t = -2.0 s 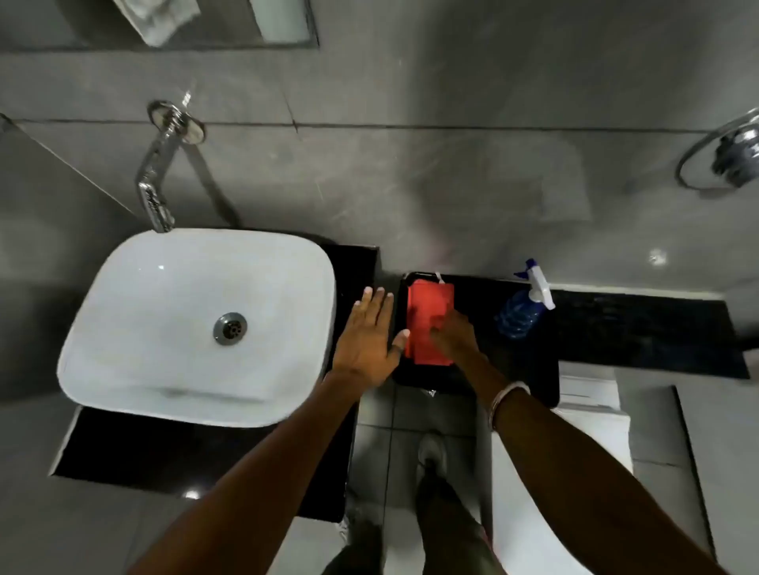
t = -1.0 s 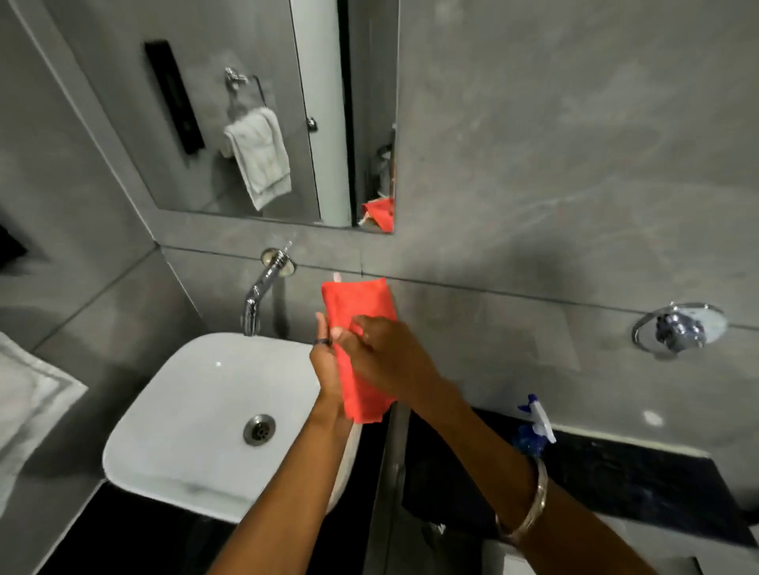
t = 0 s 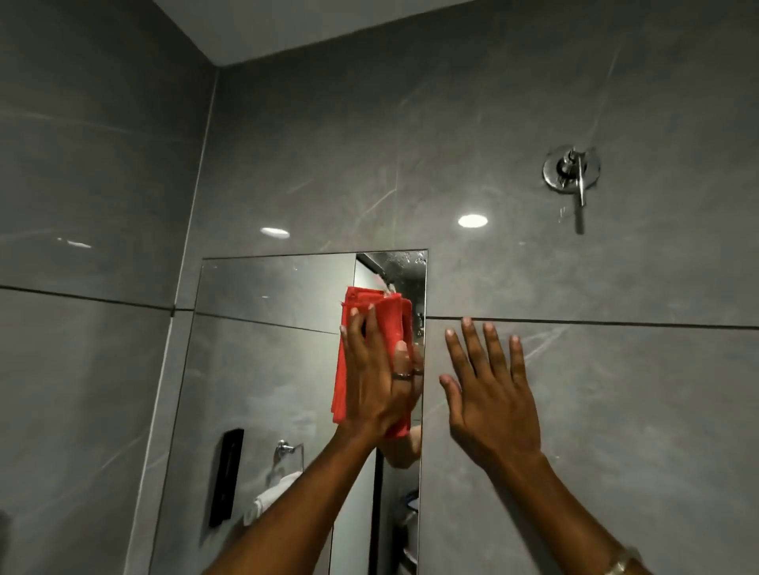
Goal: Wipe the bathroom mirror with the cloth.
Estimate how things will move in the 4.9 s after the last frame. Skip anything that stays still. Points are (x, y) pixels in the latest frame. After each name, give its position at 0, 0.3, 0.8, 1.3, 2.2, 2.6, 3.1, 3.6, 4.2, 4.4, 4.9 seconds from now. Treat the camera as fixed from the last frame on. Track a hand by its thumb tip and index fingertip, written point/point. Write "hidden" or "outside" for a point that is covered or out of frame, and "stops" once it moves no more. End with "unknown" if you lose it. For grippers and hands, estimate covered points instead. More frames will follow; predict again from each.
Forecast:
red cloth: (375, 356) (377, 352) (390, 299) (397, 308) (394, 368) (381, 473) outside (380, 548) (389, 313) (381, 295) (344, 289)
left hand: (410, 345)/(372, 308) (405, 352)/(386, 309) (421, 290)/(403, 252) (429, 295)/(413, 256) (431, 365)/(411, 326) (419, 474)/(400, 427) outside (417, 542)/(400, 490) (421, 301)/(403, 261) (411, 283)/(398, 243) (374, 280)/(362, 242)
right hand: (447, 375)/(460, 328) (452, 356)/(454, 316) (459, 334)/(453, 288) (465, 361)/(462, 312) (461, 380)/(463, 334) (448, 472)/(463, 426) (445, 510)/(465, 465) (454, 514)/(466, 464) (436, 317)/(447, 278) (430, 291)/(441, 255) (384, 243)/(384, 207)

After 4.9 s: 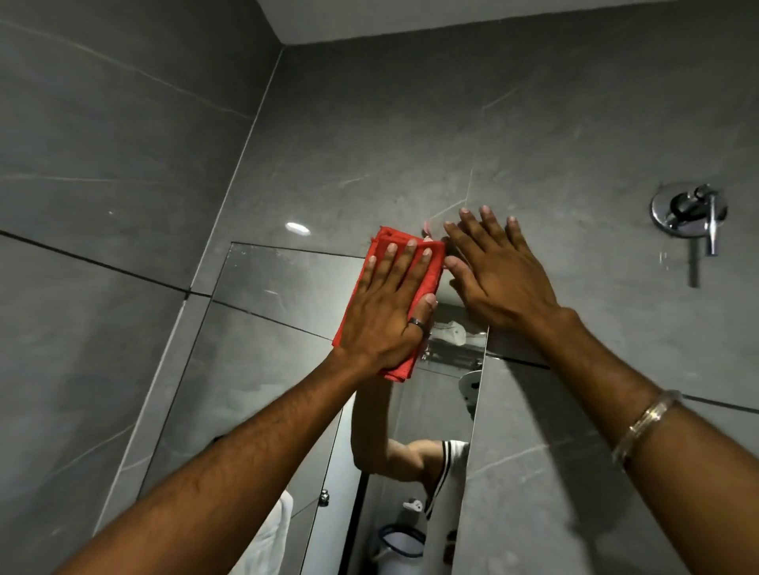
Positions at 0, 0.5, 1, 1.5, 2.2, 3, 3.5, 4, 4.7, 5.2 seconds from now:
red cloth: (389, 302) (300, 292) (245, 282) (232, 285) (174, 432) outside outside outside (454, 318) (362, 297)
left hand: (428, 298)/(419, 252) (322, 284)/(317, 242) (260, 271)/(257, 236) (249, 277)/(244, 240) (197, 435)/(189, 392) outside/(160, 555) outside outside (497, 306)/(481, 257) (389, 288)/(382, 247)
right hand: (451, 257)/(453, 217) (347, 247)/(332, 224) (315, 234)/(299, 211) (301, 227)/(288, 204) (215, 410)/(214, 362) outside/(254, 534) outside/(382, 548) (486, 558)/(486, 484) (519, 316)/(521, 271) (463, 322)/(473, 278)

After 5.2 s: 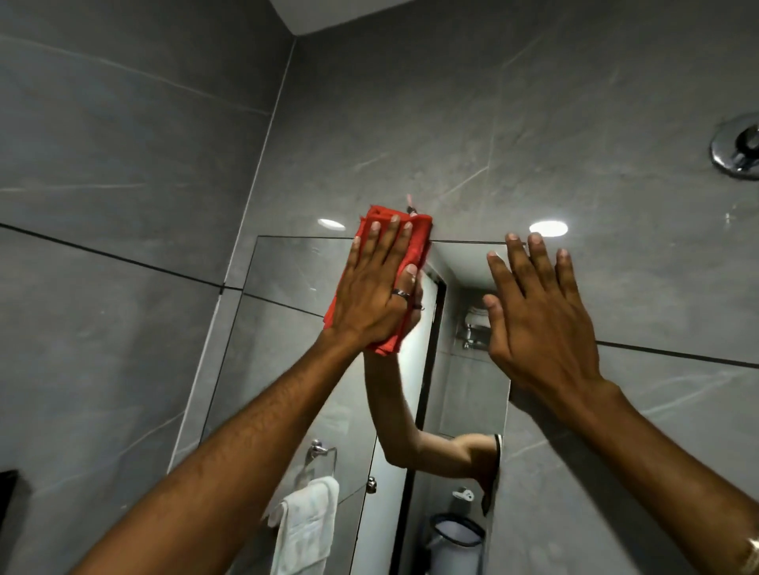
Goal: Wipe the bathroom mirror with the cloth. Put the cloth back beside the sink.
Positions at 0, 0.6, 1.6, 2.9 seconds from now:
red cloth: (382, 279) (267, 280) (457, 338) hidden
left hand: (409, 268)/(400, 226) (278, 263)/(267, 232) (512, 337)/(483, 283) unknown
right hand: (488, 297)/(498, 250) (349, 304)/(357, 263) (529, 376)/(533, 321) unknown

